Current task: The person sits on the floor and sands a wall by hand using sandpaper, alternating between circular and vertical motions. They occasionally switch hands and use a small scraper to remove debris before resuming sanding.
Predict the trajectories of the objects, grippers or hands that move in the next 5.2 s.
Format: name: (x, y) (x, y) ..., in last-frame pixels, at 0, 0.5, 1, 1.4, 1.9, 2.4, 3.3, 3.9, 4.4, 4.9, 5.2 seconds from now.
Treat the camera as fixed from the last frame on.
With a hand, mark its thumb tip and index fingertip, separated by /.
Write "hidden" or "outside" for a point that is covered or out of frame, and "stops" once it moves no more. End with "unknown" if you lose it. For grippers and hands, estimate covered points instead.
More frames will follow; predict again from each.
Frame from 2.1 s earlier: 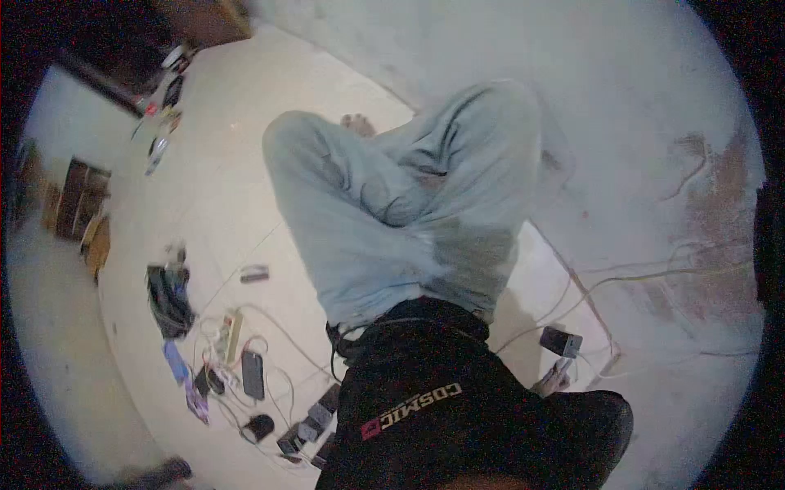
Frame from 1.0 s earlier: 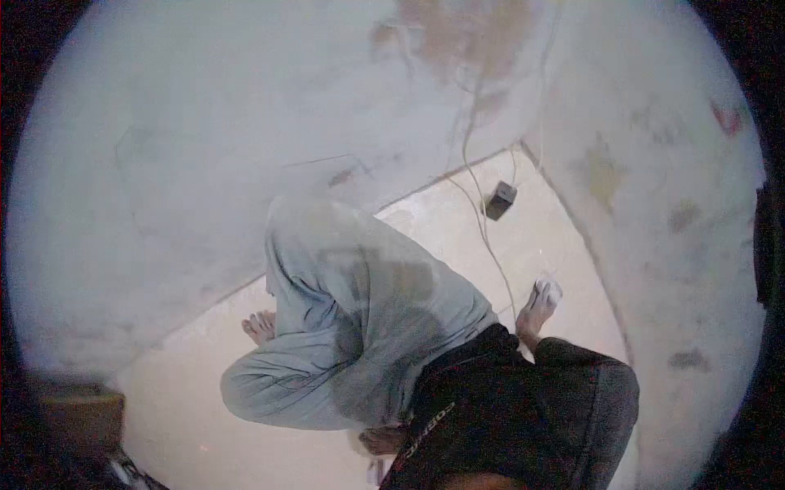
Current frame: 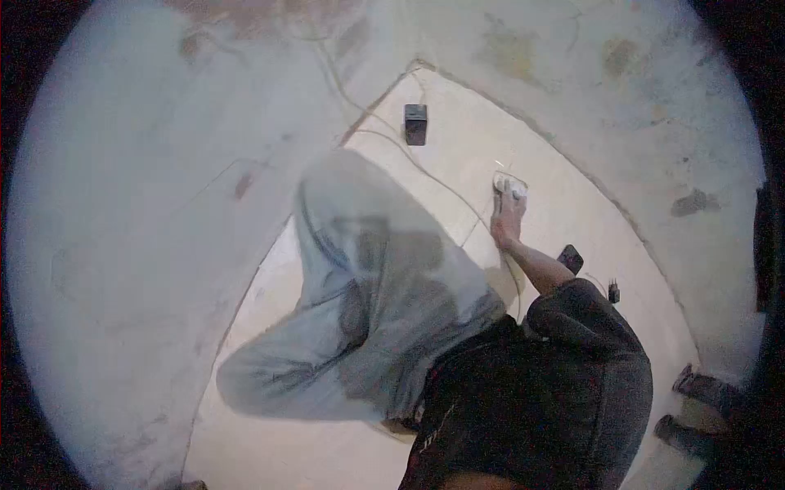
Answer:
maroon sandpaper sheet: (512, 186) (474, 109) (259, 105) (286, 126) (312, 124) (326, 140) (317, 162) (327, 169) (403, 226) (396, 204) (404, 194)
left hand: (375, 415)/(383, 414) (257, 366)/(261, 358) (316, 229)/(318, 223) (304, 217)/(293, 205) (298, 220)/(293, 213) (306, 225)/(294, 216) (289, 224)/(291, 223) (300, 232)/(304, 230) (327, 227)/(322, 218) (410, 180)/(406, 169) (434, 168)/(430, 157)
right hand: (496, 195)/(506, 180) (473, 113)/(486, 109) (253, 135)/(267, 105) (282, 146)/(287, 130) (308, 121)/(322, 112) (321, 142)/(322, 136) (314, 178)/(313, 166) (319, 175)/(315, 165) (412, 243)/(395, 226) (405, 237)/(387, 222) (385, 231)/(368, 213)

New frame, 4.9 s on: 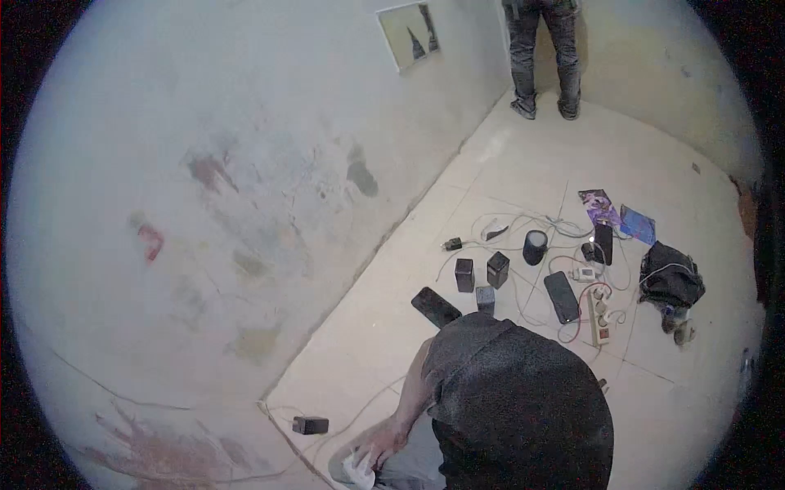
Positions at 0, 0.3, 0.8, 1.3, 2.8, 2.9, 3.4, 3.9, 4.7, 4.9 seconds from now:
maroon sandpaper sheet: (358, 470) (354, 462) hidden hidden (352, 466) (330, 476) outside outside stops
left hand: (350, 449)/(343, 448) (342, 434)/(335, 432) (336, 415)/(332, 413) (332, 408)/(329, 407) outside outside outside outside outside outside
right hand: (382, 467)/(369, 477) (378, 476)/(364, 484) (371, 466)/(354, 472) (357, 451)/(340, 454) (365, 462)/(353, 468) (354, 482)/(345, 484) outside outside stops

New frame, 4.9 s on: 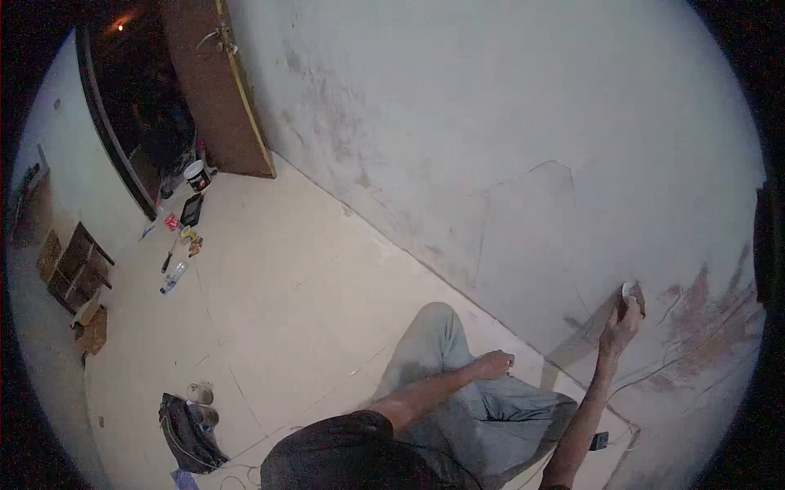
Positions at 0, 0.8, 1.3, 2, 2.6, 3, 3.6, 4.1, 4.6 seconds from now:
maroon sandpaper sheet: (632, 298) (635, 299) (634, 299) (666, 243) (640, 239) (554, 295) (571, 312) (614, 283) (542, 351)
right hand: (621, 305)/(630, 295) (620, 306)/(632, 298) (620, 300)/(629, 293) (645, 243)/(650, 233) (631, 262)/(635, 263) (549, 298)/(554, 289) (564, 306)/(573, 298) (603, 284)/(612, 274) (535, 350)/(538, 350)

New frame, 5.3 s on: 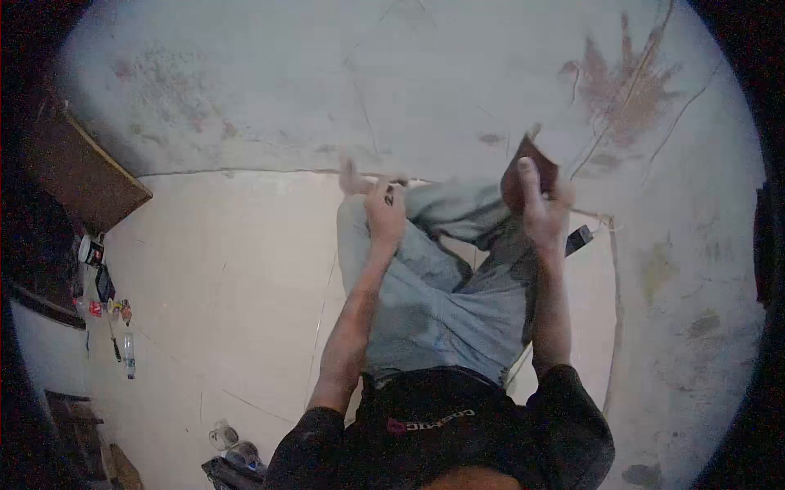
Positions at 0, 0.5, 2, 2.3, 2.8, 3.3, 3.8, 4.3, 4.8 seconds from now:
maroon sandpaper sheet: (529, 173) (475, 153) (509, 99) (503, 80) (492, 67) (507, 62) (462, 145) (463, 155) (466, 152)
left hand: (397, 184)/(403, 178) (412, 186)/(415, 185) (423, 192)/(427, 190) (423, 193)/(428, 192) (420, 192)/(426, 192) (418, 189)/(422, 186) stops
right hand: (517, 162)/(518, 165) (473, 134)/(469, 144) (509, 88)/(516, 89) (496, 77)/(500, 80) (487, 73)/(487, 67) (501, 63)/(503, 55) (457, 148)/(458, 145) (457, 167)/(458, 171) (452, 162)/(457, 155)

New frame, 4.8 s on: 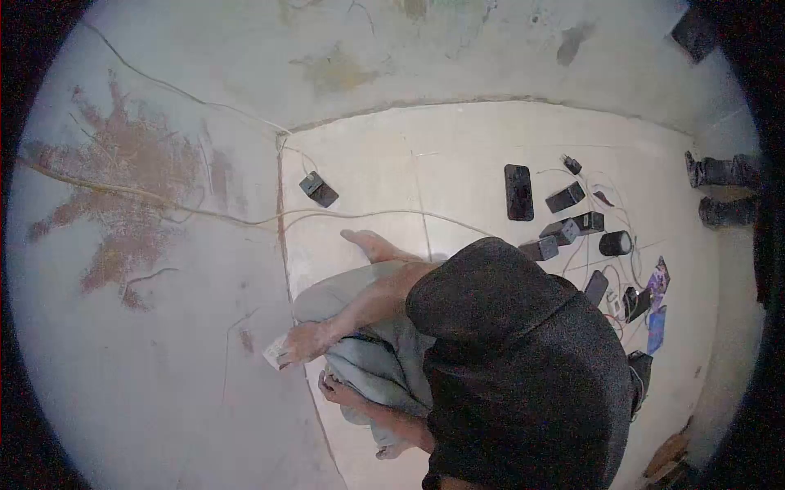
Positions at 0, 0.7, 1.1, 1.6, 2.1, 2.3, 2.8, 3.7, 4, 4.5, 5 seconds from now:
maroon sandpaper sheet: (277, 353) (282, 347) (272, 343) (270, 341) (283, 368) (286, 370) stops
left hand: (324, 374)/(320, 369) (330, 363)/(324, 360) (316, 369)/(312, 365) (317, 368)/(312, 366) (314, 360)/(308, 359) (317, 368)/(309, 367) (312, 363)/(309, 362) (313, 361)/(305, 363) (311, 361)/(305, 362) (311, 366)/(303, 367) (310, 359)/(309, 362)
right hand: (294, 365)/(284, 360) (295, 353)/(283, 347) (278, 355)/(269, 344) (273, 357)/(263, 342) (284, 377)/(278, 369) (290, 383)/(283, 373) (292, 376)/(286, 371) (298, 373)/(293, 367) stops

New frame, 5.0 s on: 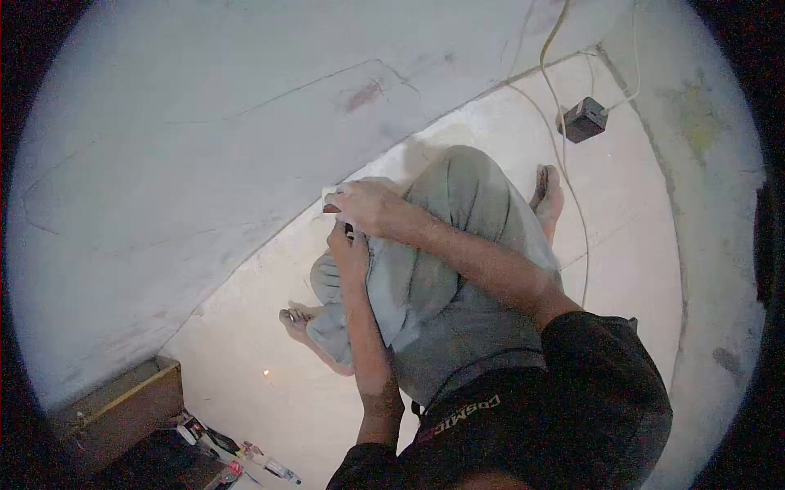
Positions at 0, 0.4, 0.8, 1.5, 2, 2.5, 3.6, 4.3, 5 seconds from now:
left hand: (362, 217)/(355, 214) (359, 217)/(355, 210) (355, 218)/(351, 216) (355, 218)/(332, 205) (313, 224)/(315, 213) (324, 214)/(306, 209) (324, 217)/(306, 211) (325, 217)/(308, 211) (326, 217)/(323, 210)
right hand: (341, 218)/(342, 205) (340, 215)/(339, 203) (336, 216)/(334, 204) (317, 216)/(316, 199) (323, 195)/(333, 164) (326, 199)/(336, 170) (329, 201)/(334, 166) unknown

